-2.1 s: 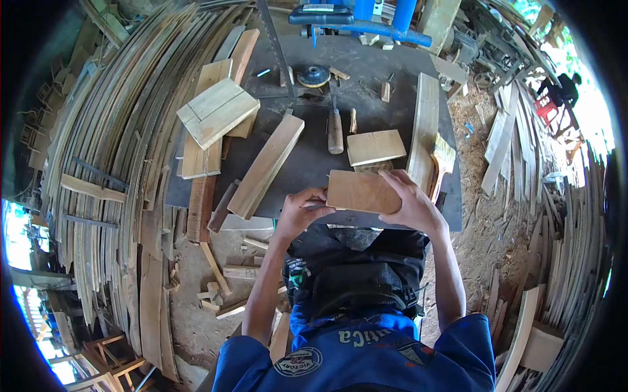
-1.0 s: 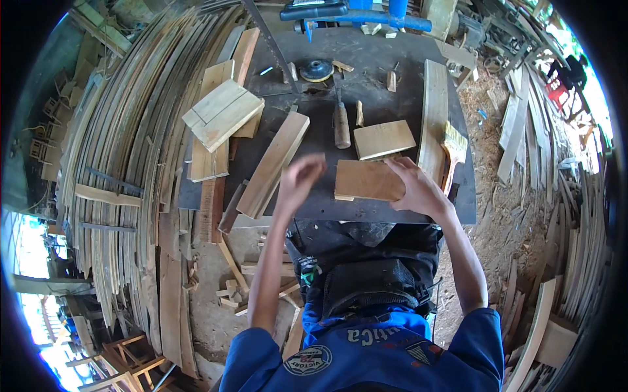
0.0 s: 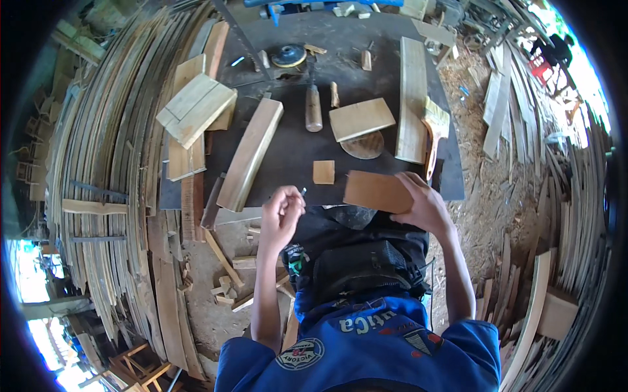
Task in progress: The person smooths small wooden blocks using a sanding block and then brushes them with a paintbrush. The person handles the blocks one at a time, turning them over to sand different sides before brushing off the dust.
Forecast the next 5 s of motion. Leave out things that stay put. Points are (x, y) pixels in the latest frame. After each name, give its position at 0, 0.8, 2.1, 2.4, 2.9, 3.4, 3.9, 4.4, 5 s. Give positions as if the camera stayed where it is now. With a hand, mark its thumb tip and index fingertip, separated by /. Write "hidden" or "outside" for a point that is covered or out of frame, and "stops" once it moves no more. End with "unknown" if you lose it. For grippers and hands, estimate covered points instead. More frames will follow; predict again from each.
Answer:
reddish-brown flat wooden block: (379, 192) (365, 183) stops
pale yellow flat wooden block: (361, 120) (361, 120) (361, 120) (361, 120) (365, 122) (438, 157) (419, 195) (411, 198) (394, 191)
small metal nail: (303, 191) (338, 191) hidden hidden hidden hidden (329, 180) (334, 177) (336, 181)
left hand: (298, 199)/(300, 199) (331, 190)/(332, 188) (428, 228)/(431, 224) (358, 172)/(360, 166) (353, 160)/(355, 153) (377, 168)/(378, 160) (329, 172)/(330, 164) (332, 180)/(330, 170) (337, 183)/(336, 177)
right hand: (398, 216)/(400, 173) (389, 238)/(386, 229) (379, 250)/(369, 240) (390, 186)/(378, 175) (377, 130)/(380, 101) (437, 178)/(441, 161) (430, 212)/(428, 195) (417, 217)/(420, 200) (404, 212)/(413, 191)

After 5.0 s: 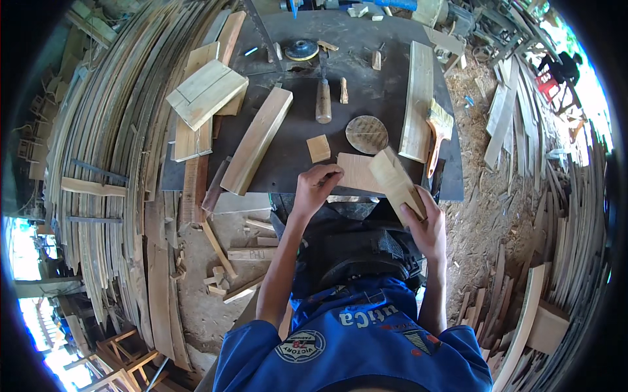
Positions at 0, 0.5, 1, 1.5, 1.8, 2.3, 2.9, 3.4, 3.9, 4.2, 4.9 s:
reddish-brown flat wooden block: (359, 172) (359, 172) (359, 172) (359, 172) (344, 171) (344, 174) (319, 120) (320, 126) (320, 120) (317, 122) (308, 129)
pale yellow flat wooden block: (396, 184) (361, 179) (378, 170) (360, 176) (381, 158) (379, 180) (369, 132) (335, 124) (356, 68) (338, 78) (349, 119)
left hand: (340, 175)/(339, 169) (339, 177)/(338, 171) (341, 179)/(341, 173) (341, 181)/(335, 176) (344, 190)/(334, 172) (351, 193)/(341, 158) (340, 141)/(314, 118) (340, 145)/(313, 122) (341, 145)/(313, 121) (337, 145)/(312, 124) (342, 140)/(316, 119)
right hand: (405, 206)/(415, 187) (371, 206)/(381, 180) (371, 203)/(388, 179) (370, 201)/(381, 178) (375, 202)/(395, 176) (392, 207)/(408, 185) (387, 163)/(404, 137) (358, 143)/(370, 111) (377, 112)/(395, 83) (366, 112)/(378, 83) (372, 123)/(377, 97)

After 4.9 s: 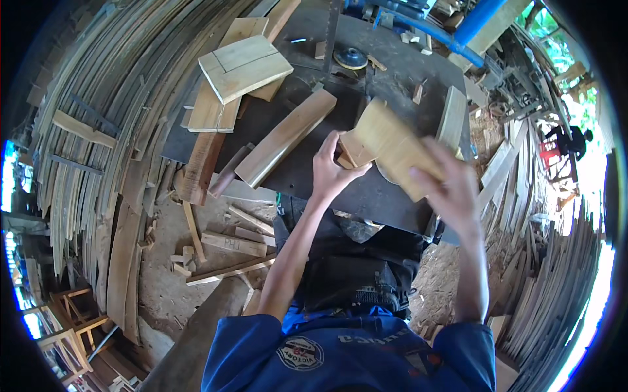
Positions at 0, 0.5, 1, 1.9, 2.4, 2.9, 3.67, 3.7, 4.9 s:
reddish-brown flat wooden block: (357, 146) (354, 143) (367, 149) (380, 206) (379, 190) (363, 218) (339, 211) (331, 209) (343, 164)
pale yellow flat wooden block: (398, 149) (408, 158) (426, 173) stops
long thick wooden beam: (286, 137) (286, 137) (286, 137) (286, 137) (286, 137) (286, 137) (286, 137) (286, 137) (484, 195)
left hand: (368, 160)/(349, 133) (361, 161)/(342, 133) (362, 171)/(344, 133) (399, 213)/(387, 192) (389, 195)/(385, 174) (355, 189)/(366, 198) (340, 240)/(325, 191) (335, 239)/(318, 190) (343, 187)/(330, 141)
right hand: (419, 160)/(429, 137) (424, 185)/(424, 161) (431, 183)/(440, 174) (402, 189)/(389, 209) (399, 184)/(386, 199) (411, 196)/(405, 189) (361, 219)/(361, 196) (356, 219)/(354, 196) (461, 222)/(465, 203)

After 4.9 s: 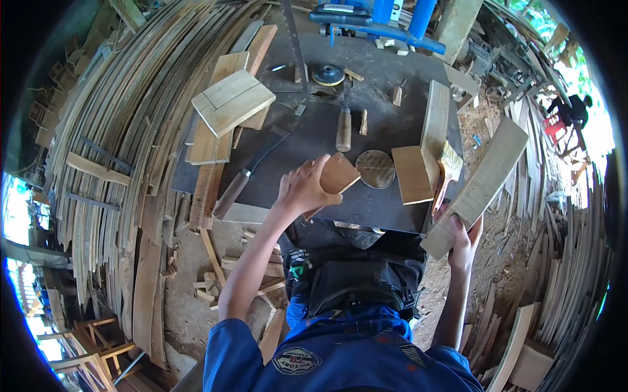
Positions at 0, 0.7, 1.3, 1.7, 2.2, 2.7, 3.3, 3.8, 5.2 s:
reddish-brown flat wooden block: (335, 177) (322, 191) (317, 184) (324, 184) (324, 183) (329, 184) (337, 185) (335, 182) (326, 173)
long thick wooden beam: (478, 186) (416, 194) (351, 163) (354, 164) (353, 164) (365, 170) (392, 164) (412, 177) (412, 150)
left hand: (337, 199)/(321, 158) (328, 206)/(309, 165) (311, 205)/(318, 160) (317, 206)/(320, 161) (318, 204)/(321, 161) (327, 203)/(326, 162) (332, 203)/(331, 160) (330, 204)/(330, 160) (297, 168)/(314, 157)
right hand: (454, 217)/(459, 198) (417, 231)/(423, 203) (364, 196)/(355, 170) (364, 197)/(358, 172) (365, 197)/(357, 174) (377, 228)/(397, 170) (384, 234)/(408, 179) (406, 241)/(442, 177) (398, 236)/(431, 174)

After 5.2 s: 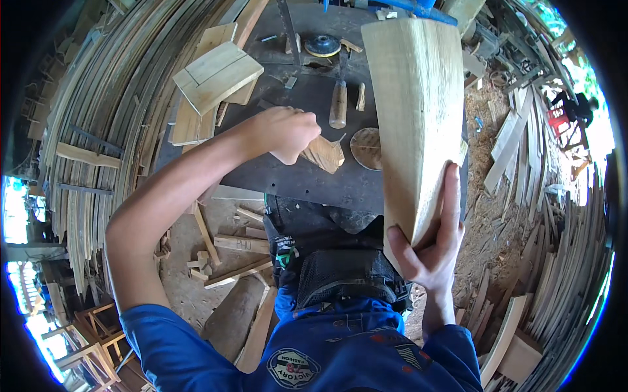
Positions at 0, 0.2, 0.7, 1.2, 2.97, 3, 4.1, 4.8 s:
reddish-brown flat wooden block: (318, 152) (327, 150) (327, 148) (324, 154) (320, 161) (320, 161) (335, 160) (330, 159)
long thick wooden beam: (417, 132) (379, 171) (374, 166) (378, 177) (397, 199) (397, 200) (361, 146) (380, 136)
left hand: (286, 146)/(306, 134) (296, 145)/(309, 136) (293, 144)/(305, 137) (292, 143)/(298, 133) (321, 185)/(312, 136) (321, 185)/(312, 136) (334, 181)/(320, 145) (330, 177)/(317, 141)
right hand: (395, 231)/(438, 163) (383, 227)/(400, 170) (381, 216)/(393, 164) (383, 223)/(406, 166) (391, 247)/(421, 199) (390, 247)/(420, 199) (372, 207)/(395, 143) (382, 197)/(415, 127)

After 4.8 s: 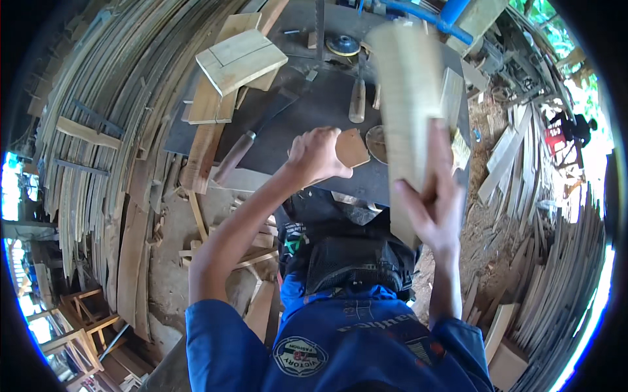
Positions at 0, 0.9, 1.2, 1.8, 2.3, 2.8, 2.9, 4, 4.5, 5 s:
reddish-brown flat wooden block: (348, 150) (355, 150) (354, 148) (349, 153) (329, 145) (322, 150) (333, 158) (306, 161) (302, 163) (342, 144)
long thick wooden beam: (412, 127) (403, 156) (450, 137) (376, 154) (423, 140) (422, 144) (420, 142) (391, 148) (395, 161) (397, 178)
left hand: (347, 167)/(336, 132) (352, 167)/(340, 140) (352, 168)/(341, 140) (352, 168)/(340, 135) (341, 162)/(333, 125) (311, 151)/(349, 120) (339, 169)/(350, 120) (306, 186)/(289, 145) (302, 191)/(267, 143) (336, 166)/(334, 112)
right hand: (408, 182)/(442, 124) (402, 198)/(427, 139) (408, 195)/(441, 148) (382, 199)/(402, 149) (425, 182)/(448, 140) (416, 178)/(445, 143) (409, 174)/(439, 138) (374, 195)/(401, 152) (387, 199)/(419, 159) (394, 228)/(419, 178)

